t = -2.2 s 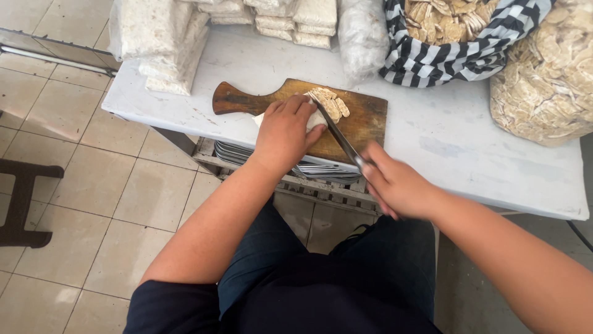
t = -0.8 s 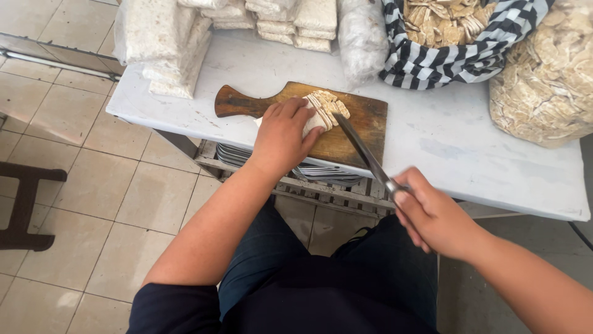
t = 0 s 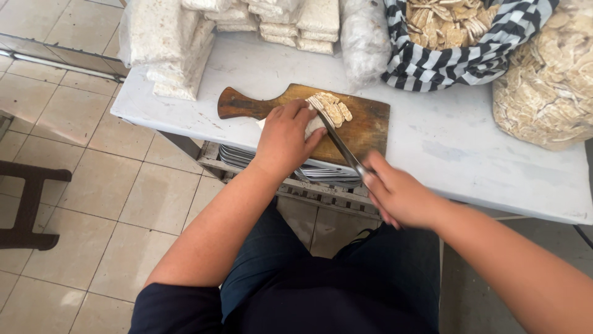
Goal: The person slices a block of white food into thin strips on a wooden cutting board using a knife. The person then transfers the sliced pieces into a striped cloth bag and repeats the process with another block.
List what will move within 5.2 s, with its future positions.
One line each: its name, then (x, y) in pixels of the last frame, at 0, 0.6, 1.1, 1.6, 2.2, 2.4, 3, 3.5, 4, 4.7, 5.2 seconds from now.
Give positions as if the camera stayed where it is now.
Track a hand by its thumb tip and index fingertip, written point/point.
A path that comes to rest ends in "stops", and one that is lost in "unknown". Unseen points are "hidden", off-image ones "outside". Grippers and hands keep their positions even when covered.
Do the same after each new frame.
knife with wooden handle: (350, 157) (353, 154) (339, 147) (355, 157) (347, 159) (370, 185) (335, 143) (365, 181) (334, 142) (367, 167) (334, 144)
right hand: (364, 176)/(364, 179) (372, 181)/(367, 174) (355, 166)/(355, 166) (374, 186)/(373, 184) (360, 178)/(361, 180) (389, 212)/(387, 211) (350, 165)/(350, 164) (382, 207)/(382, 208) (348, 167)/(347, 166) (386, 200)/(386, 200) (348, 167)/(349, 166)

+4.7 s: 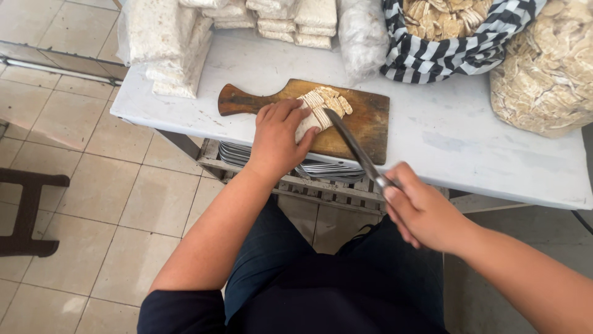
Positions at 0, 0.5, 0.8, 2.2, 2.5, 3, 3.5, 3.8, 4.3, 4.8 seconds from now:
knife with wooden handle: (365, 161) (331, 140) (339, 152) (368, 183) (342, 150) (326, 140) (349, 157) (333, 147) (346, 166) (321, 132)
right hand: (385, 194)/(385, 194) (346, 162)/(347, 162) (353, 172)/(354, 173) (389, 207)/(387, 207) (359, 176)/(358, 175) (337, 157)/(339, 158) (367, 184)/(363, 181) (349, 170)/(349, 169) (362, 186)/(364, 189) (332, 151)/(330, 153)

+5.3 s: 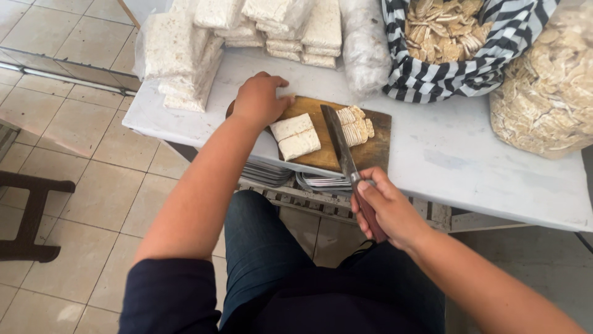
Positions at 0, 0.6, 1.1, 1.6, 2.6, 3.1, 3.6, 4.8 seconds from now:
knife with wooden handle: (347, 160) (386, 156) (391, 158) (365, 128) (360, 122) (372, 129) (351, 135) (329, 144)
wooden cutting board: (328, 141) (328, 141) (323, 136) (309, 139) (295, 124) stops
white tempeh block: (296, 136) (296, 136) (296, 136) (296, 136) (296, 136) (296, 136) (296, 136) (281, 122)
pile of tempeh slices: (354, 125) (345, 124) (345, 124) (345, 124) (345, 124) (328, 102) (318, 104) (318, 104)
left hand: (290, 100)/(285, 86) (345, 102)/(344, 100) (278, 131)/(280, 101) (251, 140)/(262, 119) (326, 133)/(303, 72) (339, 116)/(318, 92) (311, 114)/(293, 81) (301, 135)/(294, 112)
right hand: (361, 184)/(356, 185) (400, 183)/(390, 181) (391, 189)/(387, 184) (372, 156)/(369, 152) (365, 149)/(361, 144) (377, 158)/(372, 151) (364, 168)/(358, 161) (347, 168)/(346, 162)

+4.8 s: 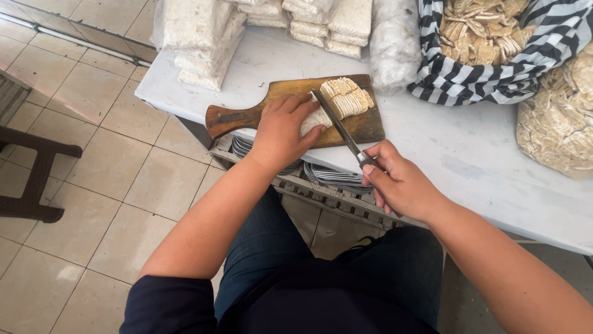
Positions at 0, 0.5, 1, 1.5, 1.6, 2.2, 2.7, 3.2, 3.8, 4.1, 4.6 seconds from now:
knife with wooden handle: (349, 141) (343, 137) (350, 148) (348, 142) (346, 141) (359, 157) (352, 146) (342, 140) (348, 144) (350, 147) (337, 138)
right hand: (366, 168)/(366, 162) (356, 155)/(356, 156) (367, 172)/(365, 171) (364, 167)/(362, 163) (362, 165)/(361, 162) (378, 179)/(372, 178) (372, 171)/(369, 172) (355, 160)/(353, 157) (366, 168)/(362, 166) (370, 173)/(365, 168) (352, 159)/(352, 158)

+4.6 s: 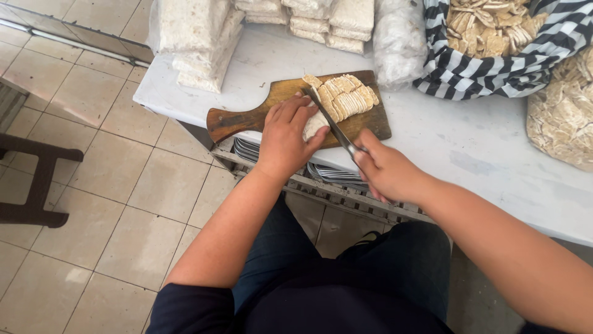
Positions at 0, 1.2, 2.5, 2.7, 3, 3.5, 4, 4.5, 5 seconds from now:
knife with wooden handle: (341, 136) (364, 159) (381, 168) (358, 147) (347, 143) (360, 159) (350, 145) (345, 142) (353, 149)
right hand: (356, 157)/(356, 156) (383, 179)/(382, 180) (404, 188)/(401, 190) (380, 174)/(376, 169) (367, 167)/(363, 161) (381, 183)/(380, 184) (371, 170)/(366, 165) (361, 160)/(355, 156) (376, 172)/(372, 171)

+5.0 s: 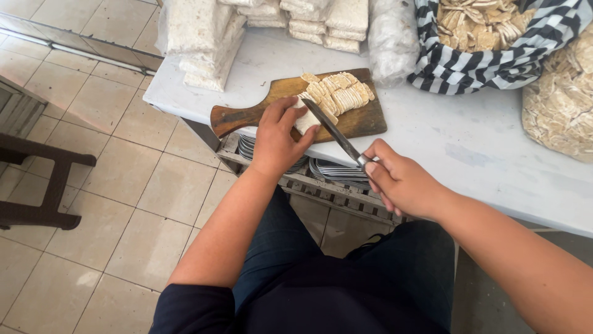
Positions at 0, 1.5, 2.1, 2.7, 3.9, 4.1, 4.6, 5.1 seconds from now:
knife with wooden handle: (347, 147) (334, 134) (351, 156) (340, 134) (357, 147) (340, 142) (332, 136) (349, 148)
right hand: (370, 169)/(366, 168) (351, 153)/(349, 152) (369, 176)/(369, 177) (357, 156)/(355, 151) (374, 170)/(376, 172) (359, 164)/(356, 161) (345, 150)/(343, 150) (367, 171)/(368, 173)

